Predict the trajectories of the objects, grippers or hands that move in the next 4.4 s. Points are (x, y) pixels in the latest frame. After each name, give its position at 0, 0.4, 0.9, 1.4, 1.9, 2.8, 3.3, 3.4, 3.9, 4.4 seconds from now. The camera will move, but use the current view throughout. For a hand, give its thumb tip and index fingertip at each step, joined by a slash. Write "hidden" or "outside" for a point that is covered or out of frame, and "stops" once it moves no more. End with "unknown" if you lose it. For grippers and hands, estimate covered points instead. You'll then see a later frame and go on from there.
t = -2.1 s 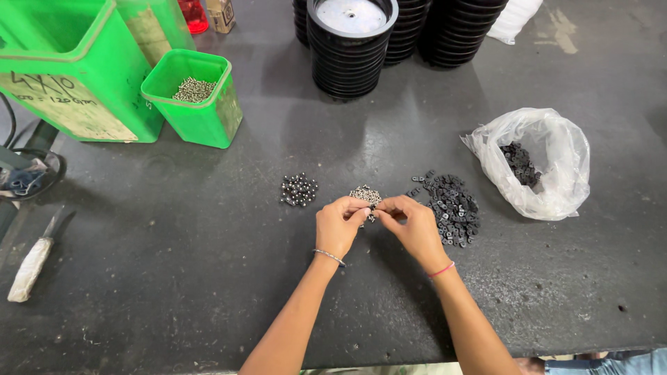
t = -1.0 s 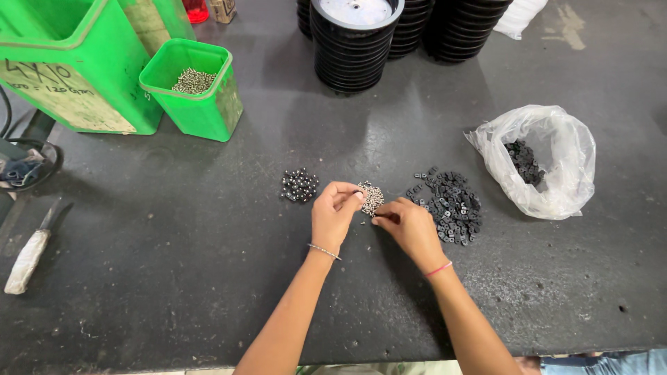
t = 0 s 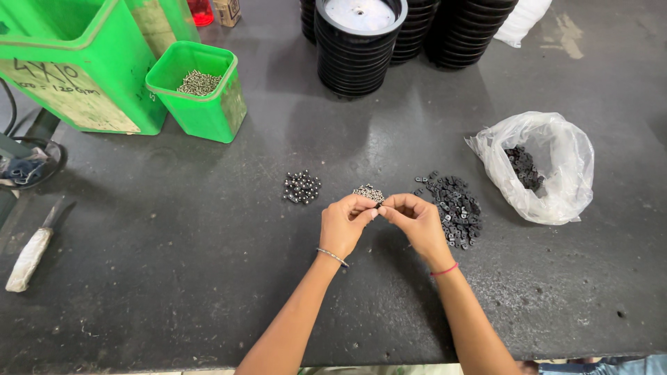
small black plastic clip: (377, 206) (381, 209) (297, 188) (315, 190) hidden hidden hidden hidden hidden hidden
left hand: (374, 211)/(372, 203) (377, 212)/(378, 205) (303, 187)/(299, 176) (325, 193)/(321, 183) (338, 193)/(335, 184) (368, 209)/(365, 204) stops
right hand: (385, 211)/(385, 206) (386, 213)/(385, 204) (450, 197)/(456, 187) (428, 231)/(451, 195) (424, 191)/(428, 181) (388, 212)/(387, 205) (380, 217)/(381, 210) (380, 216)/(381, 210) (379, 218)/(378, 211) (377, 212)/(378, 204)

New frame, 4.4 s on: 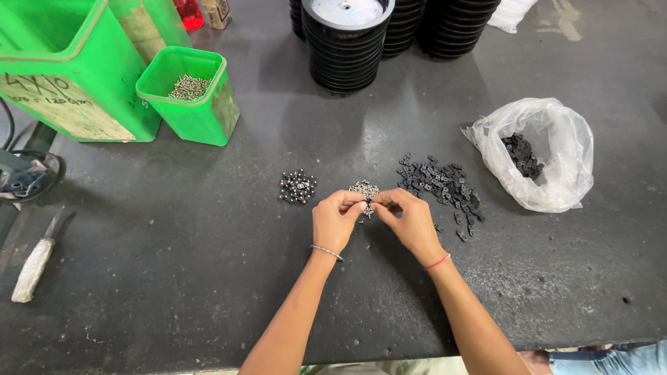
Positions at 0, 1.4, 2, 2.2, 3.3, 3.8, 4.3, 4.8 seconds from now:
small black plastic clip: (369, 200) (347, 184) (366, 193) (370, 194) (374, 202) (306, 182) hidden hidden
small black plastic clip: hidden hidden hidden hidden hidden (400, 195) (382, 199) (356, 189)
small silver screw: hidden (366, 220) (379, 195) (378, 194) hidden hidden hidden hidden
left hand: (363, 203)/(361, 196) (348, 188)/(349, 182) (366, 199)/(363, 192) (368, 201)/(365, 195) (366, 203)/(364, 196) (311, 185)/(306, 172) (365, 202)/(363, 189) (355, 192)/(353, 191)
right hand: (376, 207)/(377, 199) (370, 222)/(374, 213) (384, 201)/(382, 196) (387, 197)/(383, 189) (384, 205)/(383, 193) (403, 198)/(407, 194) (387, 204)/(390, 197) (372, 219)/(374, 209)

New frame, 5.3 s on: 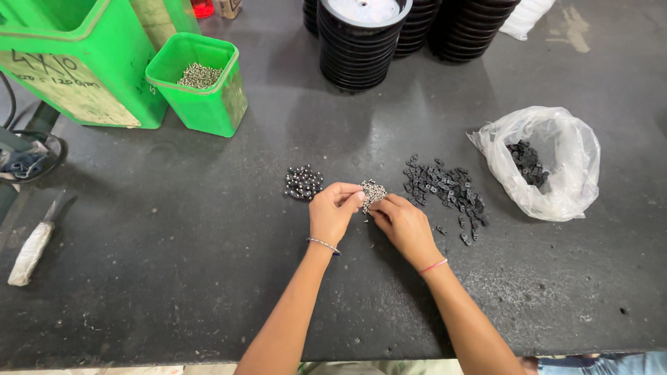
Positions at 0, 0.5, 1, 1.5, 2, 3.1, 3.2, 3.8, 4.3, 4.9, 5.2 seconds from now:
small black plastic clip: (362, 191) (374, 197) (378, 198) (357, 182) (363, 186) (375, 199) (376, 199) (380, 201) (299, 180) hidden hidden
small black plastic clip: hidden hidden hidden hidden hidden hidden hidden hidden (414, 195) (378, 201) (366, 196)
small silver screw: hidden hidden hidden (370, 210) (380, 200) (377, 199) (377, 199) hidden hidden hidden hidden
left hand: (362, 195)/(360, 189) (370, 200)/(369, 196) (374, 202)/(375, 197) (353, 185)/(355, 181) (362, 191)/(359, 185) (373, 202)/(371, 197) (374, 203)/(372, 197) (378, 206)/(377, 200) (305, 183)/(303, 173) (373, 202)/(375, 199) (363, 199)/(363, 190)
right hand: (375, 214)/(375, 207) (382, 203)/(383, 196) (384, 201)/(382, 194) (373, 214)/(375, 206) (384, 204)/(384, 200) (383, 202)/(383, 196) (384, 203)/(384, 197) (386, 201)/(383, 194) (417, 197)/(417, 190) (386, 208)/(384, 201) (384, 212)/(385, 204)

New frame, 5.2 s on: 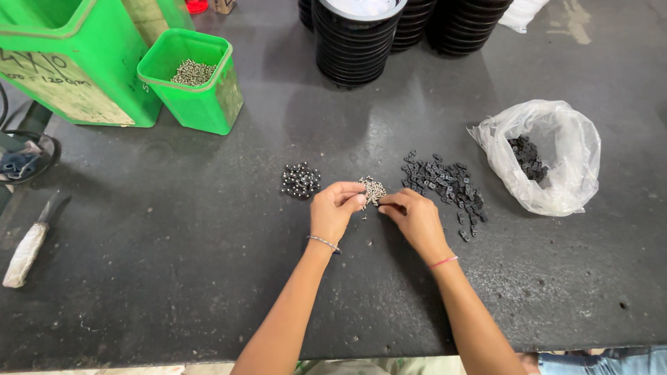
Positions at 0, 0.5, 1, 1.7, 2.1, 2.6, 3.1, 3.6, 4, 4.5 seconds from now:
small black plastic clip: (365, 193) (364, 193) (372, 198) (380, 194) (353, 179) (366, 189) (373, 196) (378, 198) (310, 175) hidden
left hand: (362, 196)/(362, 187) (363, 197)/(362, 190) (368, 202)/(367, 193) (376, 199)/(375, 191) (352, 183)/(348, 181) (365, 193)/(363, 186) (371, 200)/(370, 195) (375, 203)/(374, 198) (310, 173)/(308, 168) (342, 185)/(340, 176)
right hand: (383, 209)/(384, 200) (378, 205)/(380, 198) (379, 201)/(381, 196) (385, 195)/(382, 189) (373, 209)/(377, 201) (382, 198)/(384, 193) (380, 200)/(383, 195) (385, 200)/(383, 192) (423, 178)/(423, 170) (407, 211)/(408, 204)

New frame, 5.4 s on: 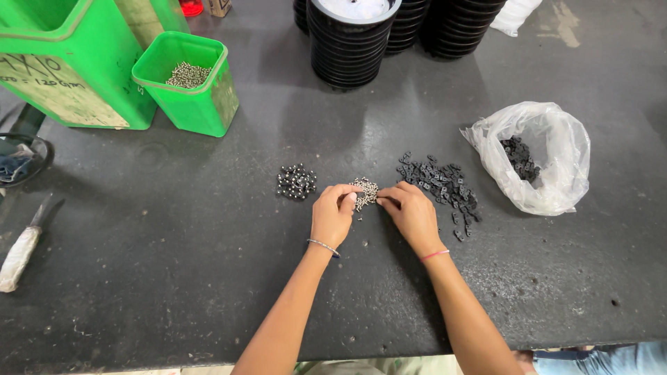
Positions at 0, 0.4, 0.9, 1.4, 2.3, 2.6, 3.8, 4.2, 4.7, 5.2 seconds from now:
small black plastic clip: (357, 193) (360, 193) (368, 197) (376, 196) (363, 192) (369, 196) (290, 175) (304, 179) hidden hidden
small black plastic clip: hidden hidden hidden hidden hidden hidden hidden (399, 184) (391, 196) (352, 187)
left hand: (353, 194)/(358, 189) (357, 197)/(358, 191) (363, 199)/(363, 194) (371, 202)/(371, 193) (361, 197)/(361, 189) (367, 201)/(365, 197) (292, 179)/(291, 168) (309, 182)/(305, 174) (363, 201)/(362, 190) (353, 187)/(349, 186)
right hand: (380, 202)/(380, 194) (377, 201)/(376, 196) (376, 201)/(375, 195) (382, 198)/(379, 192) (385, 200)/(385, 196) (376, 199)/(380, 194) (427, 178)/(428, 169) (401, 188)/(403, 178) (392, 200)/(394, 194) (369, 211)/(366, 203)

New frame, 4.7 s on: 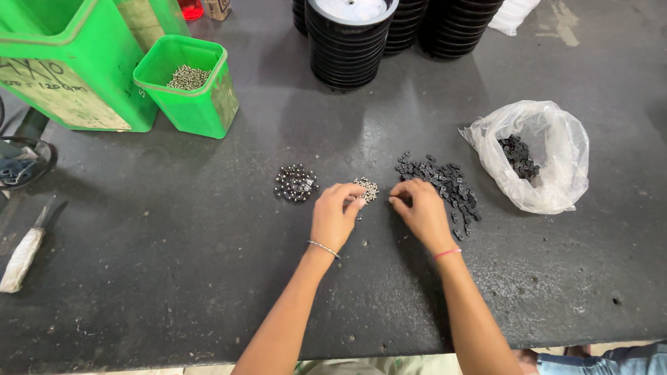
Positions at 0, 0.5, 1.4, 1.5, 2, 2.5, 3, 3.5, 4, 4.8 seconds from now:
small black plastic clip: (391, 196) (352, 187) (366, 193) (368, 194) (371, 199) (376, 201) (353, 182) (349, 181) (347, 183) (343, 182)
small silver screw: hidden hidden hidden hidden hidden hidden hidden hidden (366, 204) (378, 193)
left hand: (363, 202)/(362, 190) (352, 187)/(349, 187) (361, 197)/(360, 189) (363, 198)/(362, 191) (365, 203)/(367, 196) (370, 204)/(371, 198) (348, 186)/(349, 182) (346, 184)/(354, 179) (348, 186)/(352, 184) (345, 183)/(347, 183)
right hand: (392, 201)/(394, 194) (369, 211)/(366, 203) (373, 199)/(376, 193) (372, 199)/(375, 193) (376, 204)/(377, 192) (379, 203)/(380, 198) (375, 208)/(376, 201) (370, 209)/(371, 203) (369, 206)/(372, 202) (383, 196)/(382, 190)

